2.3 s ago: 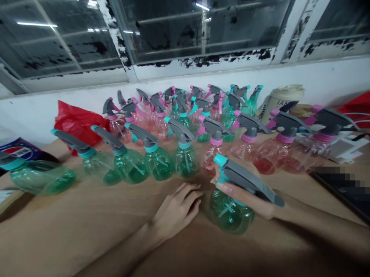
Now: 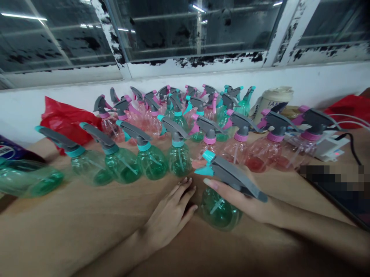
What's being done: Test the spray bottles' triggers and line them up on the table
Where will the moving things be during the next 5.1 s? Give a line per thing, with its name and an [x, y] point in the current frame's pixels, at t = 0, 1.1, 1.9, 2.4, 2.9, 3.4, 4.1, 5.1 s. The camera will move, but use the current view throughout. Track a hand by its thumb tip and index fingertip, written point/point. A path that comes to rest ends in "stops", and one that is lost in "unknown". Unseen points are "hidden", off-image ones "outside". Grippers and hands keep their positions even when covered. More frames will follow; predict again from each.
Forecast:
left hand: [195, 206]/[197, 190] [196, 207]/[197, 190] [195, 207]/[197, 190] [196, 208]/[197, 190] [196, 208]/[197, 190] [196, 207]/[197, 189] [197, 210]/[196, 189] [210, 242]/[201, 188]
right hand: [208, 183]/[203, 184] [209, 183]/[205, 182] [209, 184]/[206, 181] [210, 181]/[205, 181] [210, 180]/[216, 187] [209, 180]/[212, 185] [210, 181]/[206, 177] [201, 185]/[199, 174]

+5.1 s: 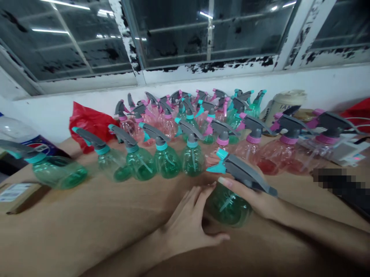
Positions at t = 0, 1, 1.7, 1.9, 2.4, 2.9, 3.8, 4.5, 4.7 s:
green spray bottle with grey and teal head: [232, 202] [73, 222] [85, 179] [89, 176] [84, 172] [85, 167] stops
green spray bottle with grey and teal head: [112, 162] [112, 162] [103, 175] [100, 182] [115, 223] [165, 225] [238, 206] [235, 200] [236, 200]
left hand: [225, 236]/[215, 185] [72, 232]/[55, 214] [82, 184]/[66, 175] [83, 180]/[69, 171] [82, 178]/[60, 167] [163, 265]/[152, 209] [235, 241]/[223, 188] [218, 232]/[214, 188] [220, 235]/[215, 190]
right hand: [218, 180]/[215, 170] [34, 195]/[49, 166] [78, 147]/[88, 146] [74, 152]/[85, 152] [85, 196]/[100, 188] [147, 203]/[153, 195] [225, 187]/[223, 176] [223, 177]/[225, 173] [223, 177]/[227, 176]

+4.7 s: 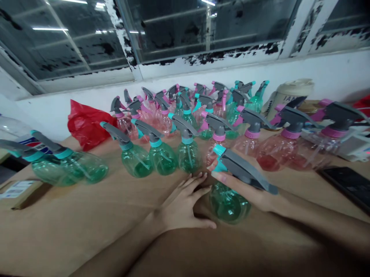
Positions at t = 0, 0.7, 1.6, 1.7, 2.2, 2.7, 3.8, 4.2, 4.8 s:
right hand: [214, 175]/[219, 174] [218, 178]/[216, 176] [218, 176]/[214, 174] [218, 175]/[217, 176] [218, 177]/[212, 171] [218, 177]/[212, 169] [218, 177]/[224, 180] [218, 176]/[214, 171] [218, 175]/[218, 176]

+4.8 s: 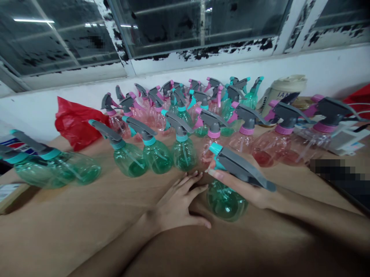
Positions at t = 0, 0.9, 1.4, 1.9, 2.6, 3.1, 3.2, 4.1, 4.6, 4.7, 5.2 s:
green spray bottle with grey and teal head: [227, 196] [227, 197] [228, 196] [227, 196] [158, 219] [102, 191] [103, 183] [104, 168] [101, 163] stops
green spray bottle with grey and teal head: [128, 157] [128, 157] [128, 157] [128, 157] [128, 157] [128, 157] [128, 157] [123, 189] [174, 207] [187, 206] [233, 196]
left hand: [210, 233]/[207, 187] [211, 233]/[207, 187] [211, 233]/[207, 187] [213, 236]/[207, 183] [160, 235]/[156, 205] [86, 201]/[77, 187] [90, 191]/[79, 179] [92, 176]/[76, 167] [175, 242]/[161, 196] [188, 235]/[175, 193] [245, 225]/[227, 179]
right hand: [212, 173]/[212, 174] [213, 176]/[205, 160] [213, 175]/[208, 169] [213, 177]/[209, 164] [121, 241]/[120, 187] [73, 158]/[83, 138] [83, 153]/[99, 140] [89, 168]/[96, 159] [141, 192]/[143, 187] [159, 199]/[166, 182] [231, 190]/[227, 163]

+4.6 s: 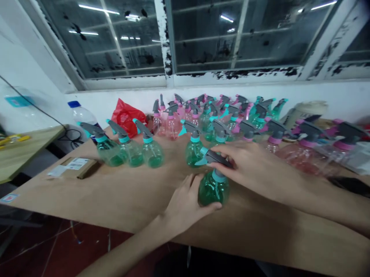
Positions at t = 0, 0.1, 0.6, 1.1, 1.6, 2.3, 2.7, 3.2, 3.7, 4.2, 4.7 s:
green spray bottle with grey and teal head: [214, 187] [224, 188] [262, 187] [262, 186] [260, 183] stops
left hand: [222, 206]/[209, 175] [231, 204]/[217, 175] [276, 204]/[260, 170] [245, 202]/[246, 174] [243, 201]/[241, 174] [243, 201]/[239, 176] [244, 203]/[239, 177] [243, 203]/[238, 177] stops
right hand: [214, 161]/[210, 160] [226, 167]/[225, 160] [271, 171]/[266, 154] [262, 165]/[255, 155] [258, 157]/[255, 158] [258, 157]/[250, 150] [257, 157]/[251, 158] [260, 156]/[255, 156] [261, 156]/[259, 161] [258, 158]/[251, 154] [257, 158]/[252, 154]

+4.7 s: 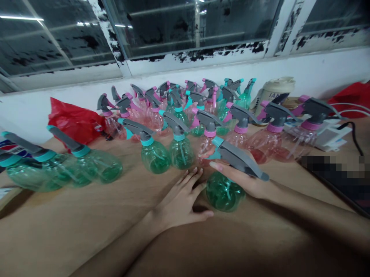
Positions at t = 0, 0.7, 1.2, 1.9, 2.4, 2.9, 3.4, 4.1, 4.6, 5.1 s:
green spray bottle with grey and teal head: [225, 189] [227, 192] [227, 191] [228, 191] [227, 190] [227, 189] [228, 189] [221, 198] [151, 229] [117, 185]
right hand: [212, 166]/[207, 159] [214, 169]/[211, 168] [214, 169]/[207, 155] [212, 166]/[214, 172] [214, 168]/[207, 150] [213, 166]/[205, 159] [211, 163]/[214, 167] [207, 176]/[200, 161] [119, 258]/[121, 193] [116, 137]/[126, 124]

